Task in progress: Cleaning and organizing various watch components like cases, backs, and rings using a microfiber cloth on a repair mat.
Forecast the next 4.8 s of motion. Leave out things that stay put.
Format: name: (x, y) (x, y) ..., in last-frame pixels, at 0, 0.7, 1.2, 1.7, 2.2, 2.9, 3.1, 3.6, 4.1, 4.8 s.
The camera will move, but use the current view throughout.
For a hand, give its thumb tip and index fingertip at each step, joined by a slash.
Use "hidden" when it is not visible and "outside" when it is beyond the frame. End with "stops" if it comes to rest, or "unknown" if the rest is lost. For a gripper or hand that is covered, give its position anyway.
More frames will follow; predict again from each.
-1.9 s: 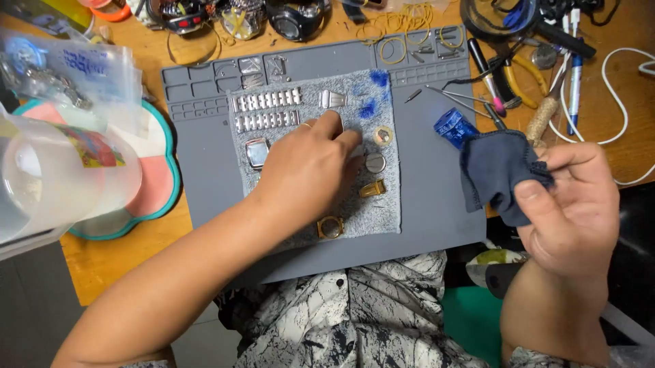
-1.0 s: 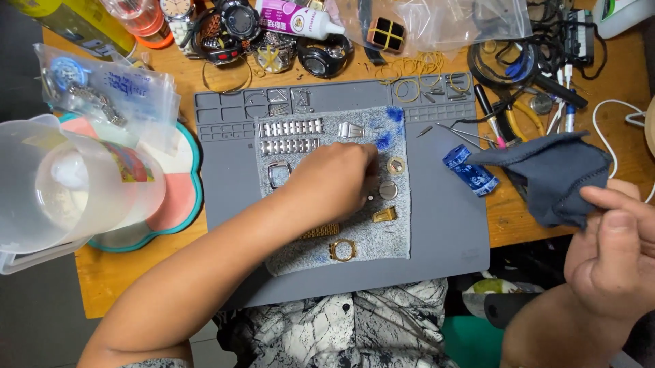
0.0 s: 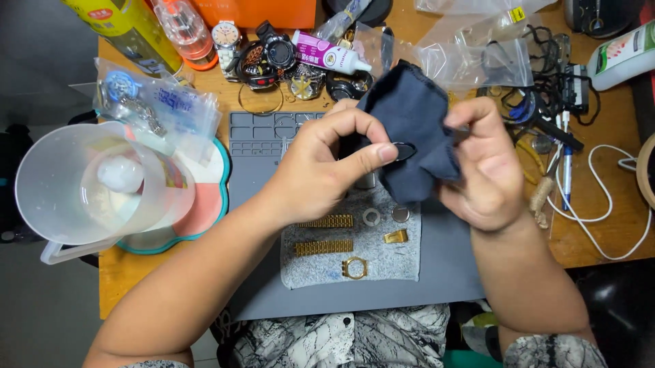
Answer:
dark blue microfiber cloth: (411, 128) (377, 155) (374, 145) (375, 151) (381, 158) (374, 161) (371, 158) (370, 160) (372, 170) (376, 181)
thin black watch ring: (400, 151) hidden hidden (367, 153) (372, 155) (366, 159) (366, 157) (365, 158) (365, 163) (373, 170)
left hand: (392, 151)/(385, 149) (328, 142)/(340, 107) (338, 148)/(354, 138) (350, 153)/(362, 162) (357, 163)/(364, 167) (353, 169)/(357, 163) (354, 156)/(359, 156) (354, 164)/(361, 159) (354, 163)/(362, 154) (357, 168)/(368, 172)
right hand: (448, 149)/(457, 127) (385, 160)/(379, 144) (380, 146)/(377, 132) (379, 157)/(373, 150) (382, 159)/(378, 153) (377, 163)/(369, 147) (376, 158)/(370, 145) (377, 162)/(369, 154) (371, 164)/(375, 163) (370, 175)/(382, 180)

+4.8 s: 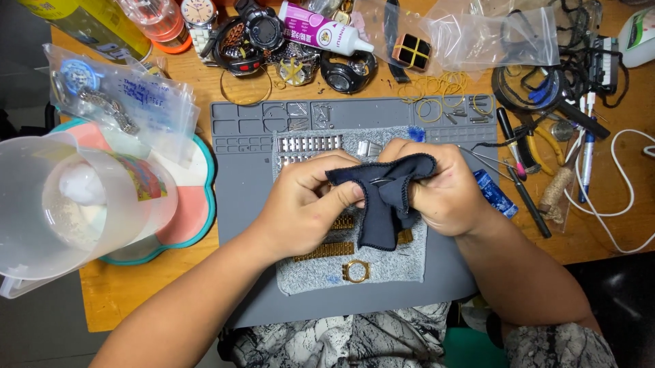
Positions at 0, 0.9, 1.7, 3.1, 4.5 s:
left hand: (361, 178)/(375, 184) (363, 181)/(367, 174) (365, 187)/(372, 182) (360, 177)/(374, 183) (341, 160)/(361, 154)
right hand: (377, 188)/(390, 192) (378, 174)/(374, 176) (381, 179)/(393, 188) (384, 183)/(379, 183) (390, 177)/(391, 172)

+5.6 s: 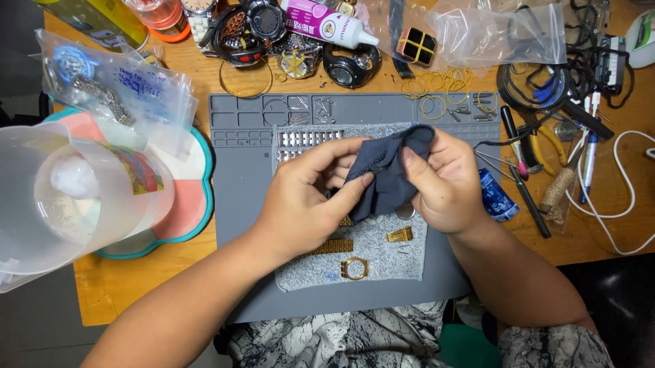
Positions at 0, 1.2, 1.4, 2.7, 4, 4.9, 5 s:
dark blue microfiber cloth: (389, 174) (390, 174) (377, 179) (371, 181) (378, 185) (223, 173) (256, 178)
thin black watch ring: (376, 170) hidden hidden hidden (366, 189) (421, 210) (386, 237)
left hand: (367, 178)/(370, 144) (346, 174)/(371, 167) (364, 169)/(364, 160) (361, 177)/(362, 178) (366, 173)/(366, 186) (154, 165)/(170, 112) (183, 155)/(200, 116)
right hand: (401, 151)/(390, 147) (392, 166)/(402, 155) (391, 169)/(394, 162) (382, 169)/(390, 170) (378, 185)/(379, 171) (436, 222)/(436, 202) (396, 239)/(385, 227)

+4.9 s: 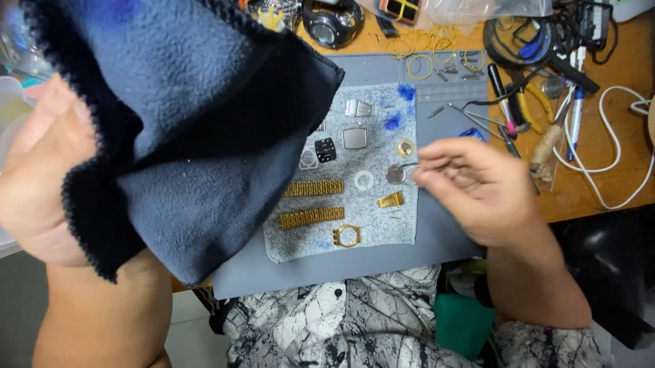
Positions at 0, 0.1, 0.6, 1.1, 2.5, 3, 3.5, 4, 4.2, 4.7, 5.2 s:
dark blue microfiber cloth: (189, 123) (228, 131) (265, 140) (284, 143) (284, 205) (307, 172) (322, 189) (324, 172) (323, 175) (347, 167) (326, 178)
thin black watch ring: (407, 168) (374, 200) (359, 195) (360, 201) (304, 152) hidden hidden hidden hidden (329, 145) (332, 160)
left hand: (105, 108)/(120, 51) (142, 103)/(158, 60) (229, 112)/(235, 113) (226, 107)/(260, 120) (293, 140)/(304, 158) (309, 154)/(302, 151) (320, 155)/(320, 164) (324, 157)/(313, 162) (315, 169)/(306, 180) (320, 161)/(318, 168) (316, 165)/(310, 186)
right hand: (423, 179)/(422, 158) (384, 202)/(372, 191) (378, 210)/(370, 191) (372, 203)/(369, 202) (342, 171)/(332, 166) (348, 164)/(337, 142) (344, 148)/(343, 164) (341, 149)/(344, 159) (333, 159)/(332, 157) (332, 145)/(336, 151) (336, 163)/(341, 163)

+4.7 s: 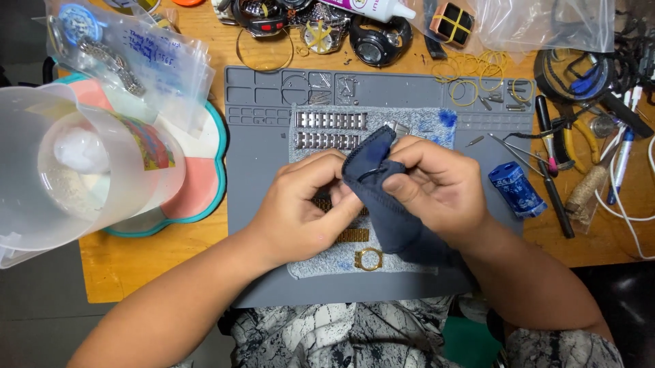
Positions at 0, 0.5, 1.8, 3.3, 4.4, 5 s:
dark blue microfiber cloth: (391, 199) (369, 209) (381, 219) (377, 201) (368, 174) (597, 244)
thin black watch ring: (375, 174) (377, 192) hidden (388, 177) hidden (360, 190)
left hand: (363, 189)/(361, 197) (360, 195)/(352, 215) (364, 210)/(367, 209) (338, 188)/(368, 183) (374, 225)/(366, 187) (362, 223)/(358, 175)
right hand: (378, 174)/(380, 180) (382, 196)/(386, 196) (382, 190)/(380, 198) (392, 174)/(393, 171) (394, 229)/(384, 214) (634, 194)/(620, 185)

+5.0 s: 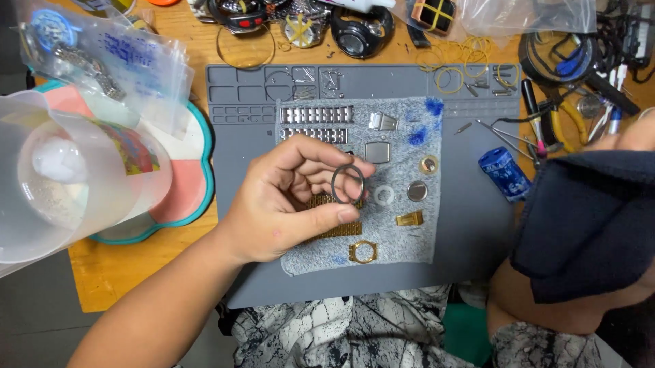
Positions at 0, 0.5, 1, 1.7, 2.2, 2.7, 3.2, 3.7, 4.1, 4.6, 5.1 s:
dark blue microfiber cloth: (583, 225) (546, 243) (528, 252) (488, 265) (404, 298) (392, 297) (395, 284) (375, 313) (381, 306) (383, 299) (381, 307)
thin black watch ring: (348, 184) hidden hidden (313, 253) stops
thin gold bezel ring: (363, 251) (363, 251) (362, 256) (416, 262) (436, 262) (415, 270) (394, 269) (385, 283) (379, 295) (375, 281) hidden
left hand: (351, 217)/(344, 169) (314, 265)/(307, 266) (356, 270)/(348, 241) (416, 273)/(411, 267) (340, 309)/(355, 283) (366, 302)/(367, 263) (377, 284)/(375, 268) (363, 317)/(366, 304) (371, 298)/(370, 296) (355, 293)/(359, 282) (365, 305)/(357, 309)

